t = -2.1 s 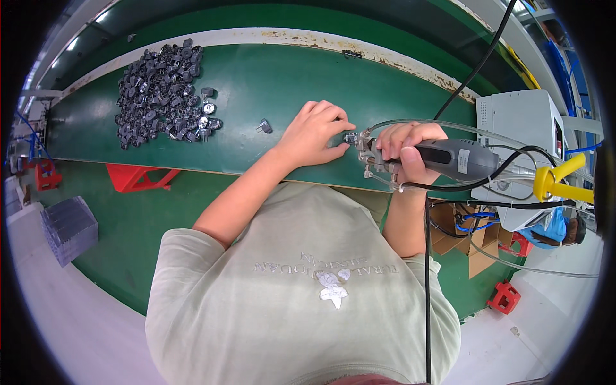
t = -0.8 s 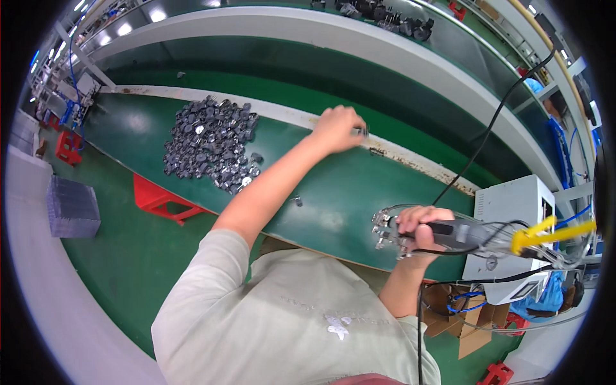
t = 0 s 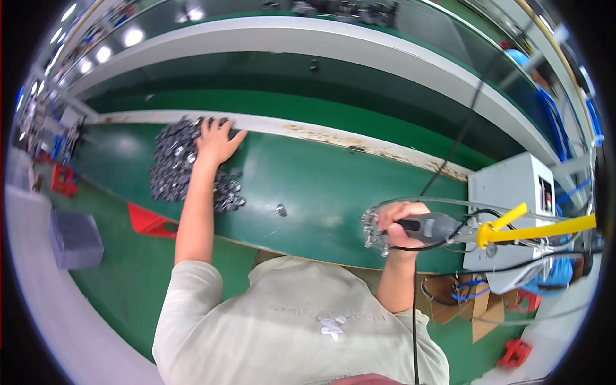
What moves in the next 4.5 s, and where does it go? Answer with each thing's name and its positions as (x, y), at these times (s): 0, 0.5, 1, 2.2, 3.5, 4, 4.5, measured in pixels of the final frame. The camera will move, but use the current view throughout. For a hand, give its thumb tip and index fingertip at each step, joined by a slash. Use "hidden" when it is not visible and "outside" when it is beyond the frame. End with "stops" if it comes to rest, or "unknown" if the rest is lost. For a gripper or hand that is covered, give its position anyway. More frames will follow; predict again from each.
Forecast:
grey electric screwdriver: (428, 227) (426, 236) (431, 242) (441, 243) (442, 237) (431, 239) (418, 239)
handful of black plugs: hidden (290, 169) (304, 194) (292, 196) stops
left hand: (243, 137)/(230, 120) (294, 176)/(291, 162) (328, 216)/(329, 192) (351, 232)/(352, 220) stops
right hand: (383, 227)/(400, 216) (384, 232)/(402, 223) (383, 231)/(403, 227) (395, 232)/(412, 229) (390, 227)/(408, 225) (385, 230)/(400, 229) (369, 230)/(385, 228)

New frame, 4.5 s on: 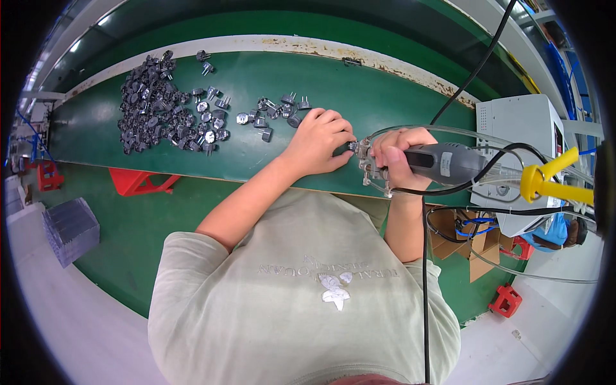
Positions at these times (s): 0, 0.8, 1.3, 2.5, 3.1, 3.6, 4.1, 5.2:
grey electric screwdriver: (438, 162) (457, 146) (468, 164) (455, 164) (448, 161) (454, 158) (455, 167) (446, 163)
small black plug: (353, 146) (343, 25) (188, 11) stops
small black plug: hidden (325, 123) hidden (362, 143) (362, 143) (358, 145) stops
left hand: (347, 152)/(350, 141) (332, 51)/(332, 34) (339, 144)/(349, 136) (348, 154)/(352, 138) stops
right hand: (378, 148)/(396, 147) (409, 130)/(429, 130) (414, 143)/(434, 145) (399, 147)/(419, 146) (393, 144)/(413, 144) (391, 143)/(415, 140) (397, 151)/(415, 149) (385, 151)/(404, 149)

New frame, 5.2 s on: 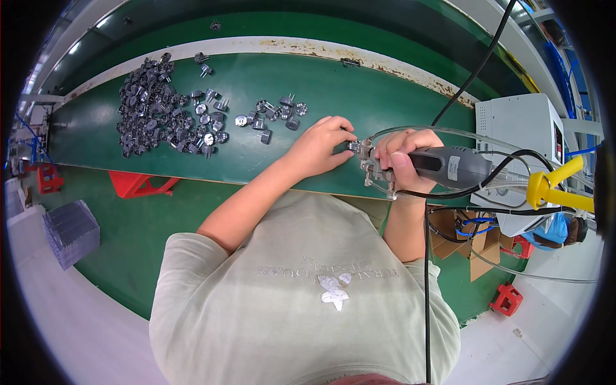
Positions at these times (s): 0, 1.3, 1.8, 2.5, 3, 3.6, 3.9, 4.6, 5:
grey electric screwdriver: (445, 166) (447, 156) (471, 171) (455, 158) (445, 157) (479, 177) (456, 166) (434, 163) (484, 177)
small black plug: (354, 146) outside stops
small black plug: (301, 109) hidden (356, 138) (358, 143) (358, 143) (357, 145) (358, 146) (357, 147) (350, 131)
left hand: (349, 153)/(353, 141) (299, 102)/(304, 81) (351, 148)/(350, 133) (348, 152)/(351, 139) (349, 153)/(352, 140) (349, 151)/(354, 137) (348, 152)/(353, 138) (349, 151)/(353, 138) (337, 129)/(341, 119)
right hand: (384, 154)/(403, 151) (398, 146)/(419, 142) (418, 154)/(435, 151) (404, 144)/(421, 141) (391, 141)/(408, 141) (423, 157)/(439, 153) (401, 152)/(418, 149) (373, 146)/(391, 147) (426, 159)/(441, 149)

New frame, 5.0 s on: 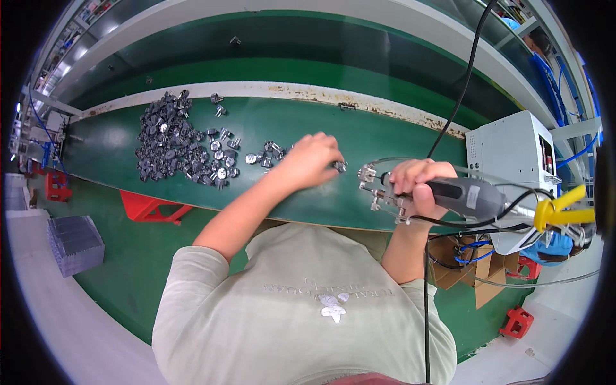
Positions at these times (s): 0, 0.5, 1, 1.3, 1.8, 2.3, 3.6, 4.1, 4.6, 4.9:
grey electric screwdriver: (460, 195) (429, 185) (451, 191) (450, 191) (453, 197) hidden (446, 205) (440, 195) (431, 186) (426, 186)
small black plug: (340, 167) (181, 68) stops
left hand: (335, 168)/(338, 159) (297, 130)/(303, 113) (339, 175)/(344, 164) (340, 186)/(343, 178) (352, 178)/(352, 167) (330, 171)/(333, 171) (345, 191)/(349, 182) (343, 190)/(350, 171) (342, 190)/(346, 179) (342, 191)/(346, 179)
right hand: (406, 186)/(420, 176) (384, 181)/(403, 175) (408, 185)/(417, 178) stops

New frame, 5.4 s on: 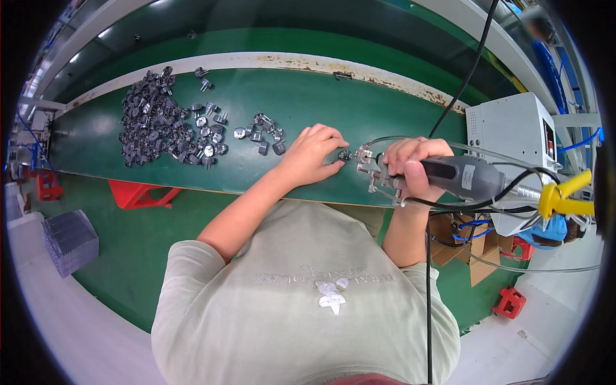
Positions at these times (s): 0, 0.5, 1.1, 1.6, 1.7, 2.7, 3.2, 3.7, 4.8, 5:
grey electric screwdriver: (456, 175) (436, 170) (421, 174) (469, 177) (444, 157) (450, 172) (452, 169) (442, 164) (433, 166) (413, 141)
small black plug: (345, 155) (339, 154) (336, 157) (336, 95) (317, 47) (169, 34) stops
small black plug: hidden hidden hidden hidden hidden (358, 138) (360, 148) (351, 145) (343, 148) (341, 155)
left hand: (339, 163)/(344, 149) (338, 164)/(345, 151) (339, 163)/(344, 150) (324, 105)/(327, 94) (317, 57)/(317, 44) (332, 149)/(344, 135) (342, 162)/(348, 146) (340, 164)/(345, 150) stops
right hand: (396, 160)/(415, 156) (380, 161)/(397, 157) (362, 162)/(378, 161) (419, 169)/(428, 149) (408, 157)/(415, 144) (400, 161)/(418, 159) (397, 155)/(417, 155) (391, 152)/(408, 149) (375, 148)/(391, 148) (360, 140)/(378, 138)

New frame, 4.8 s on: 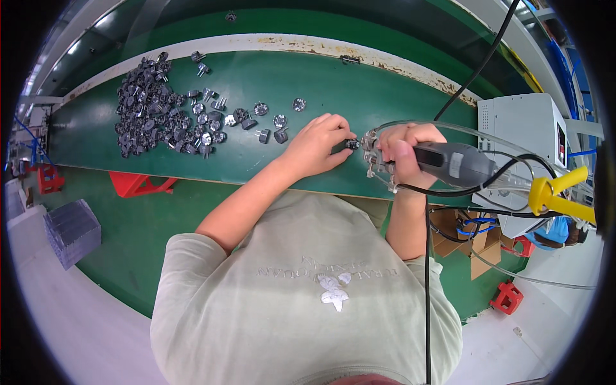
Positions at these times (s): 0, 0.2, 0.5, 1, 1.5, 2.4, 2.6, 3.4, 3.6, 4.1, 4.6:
grey electric screwdriver: (448, 163) (427, 134) (480, 175) (455, 165) (444, 163) (453, 153) (459, 162) (458, 161) (454, 162) (432, 155) (467, 164)
small black plug: (352, 143) (351, 152) (348, 156) (349, 154) (346, 152) outside outside stops
small black plug: (299, 104) (299, 104) (299, 104) (299, 104) (299, 104) (299, 104) (299, 104) (349, 146) stops
left hand: (347, 152)/(351, 139) (348, 150)/(352, 138) (348, 150)/(353, 137) (346, 151)/(353, 138) (346, 151)/(352, 139) (314, 40)/(321, 21) (290, 101)/(309, 88) (344, 156)/(348, 141) stops
right hand: (386, 140)/(403, 140) (369, 129)/(389, 129) (412, 152)/(432, 150) (395, 151)/(413, 150) (384, 151)/(401, 148) (402, 146)/(422, 140) (411, 150)/(428, 146) (406, 148)/(421, 145) (399, 148)/(417, 145) (369, 137)/(387, 139) (410, 146)/(441, 133)

